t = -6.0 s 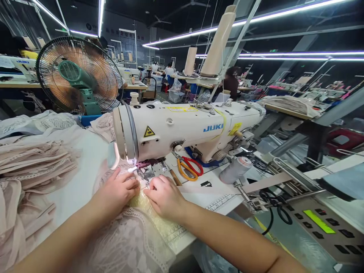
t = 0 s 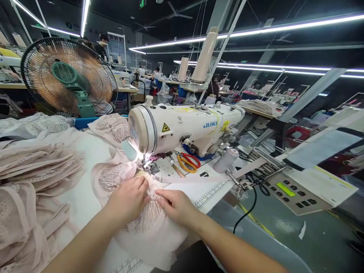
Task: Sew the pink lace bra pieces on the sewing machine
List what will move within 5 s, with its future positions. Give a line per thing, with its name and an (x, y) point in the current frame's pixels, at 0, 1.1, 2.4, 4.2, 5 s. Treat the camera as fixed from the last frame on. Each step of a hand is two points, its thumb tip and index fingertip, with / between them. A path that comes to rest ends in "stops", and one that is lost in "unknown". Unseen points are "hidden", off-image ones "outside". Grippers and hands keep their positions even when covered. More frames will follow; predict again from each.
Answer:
pink lace bra piece: (141, 209) (142, 202) (143, 194) (141, 191) (137, 181)
left hand: (146, 195)/(146, 187) (148, 189)/(145, 175) (148, 209)/(140, 180) (141, 211)/(132, 181) unknown
right hand: (158, 200)/(155, 199) (157, 188)/(154, 190) (159, 192)/(155, 193) (158, 196)/(152, 193) (154, 190)/(149, 181)

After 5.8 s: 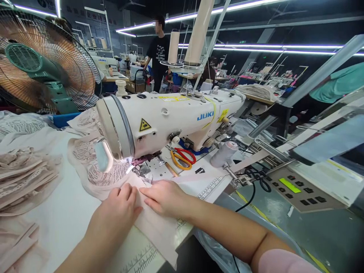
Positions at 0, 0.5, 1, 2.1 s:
pink lace bra piece: (121, 180) (111, 173) (106, 173) (102, 171)
left hand: (136, 203)/(137, 198) (129, 190)/(131, 180) (138, 202)/(142, 197) (137, 206)/(142, 202)
right hand: (145, 201)/(141, 192) (148, 202)/(145, 197) (156, 209)/(151, 203) (151, 203)/(145, 196)

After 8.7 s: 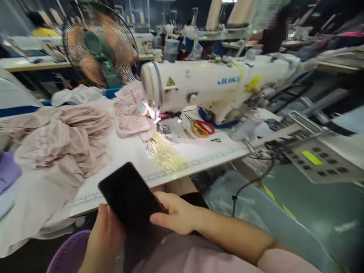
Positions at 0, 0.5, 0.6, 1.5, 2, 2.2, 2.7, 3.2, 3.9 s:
black smartphone: (133, 201) (166, 189) (168, 190) (171, 197) (168, 203) (167, 203) (164, 198) stops
left hand: (101, 199)/(128, 188) (149, 171)/(164, 164) (152, 171)/(167, 165) (153, 186)/(164, 178) (151, 187)/(162, 184) (150, 188)/(162, 183) (148, 189)/(158, 179) stops
right hand: (152, 222)/(148, 214) (180, 222)/(181, 208) (181, 220)/(182, 207) (197, 204)/(192, 191) outside/(196, 245) (208, 271)/(189, 237) (199, 249)/(188, 205) (204, 226)/(195, 197) (201, 244)/(187, 207)

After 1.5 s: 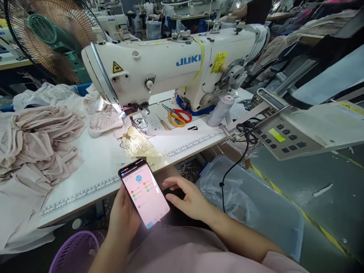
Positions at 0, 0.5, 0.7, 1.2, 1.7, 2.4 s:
black smartphone: (144, 193) (138, 199) (138, 200) (137, 195) stops
left hand: (126, 184)/(137, 174) (121, 187)/(132, 182) (120, 187)/(132, 181) (119, 188)/(131, 176) stops
right hand: (166, 197)/(163, 184) (172, 266)/(158, 239) (168, 261)/(154, 231) (155, 244)/(147, 202) (163, 220)/(155, 192) (157, 238)/(147, 204)

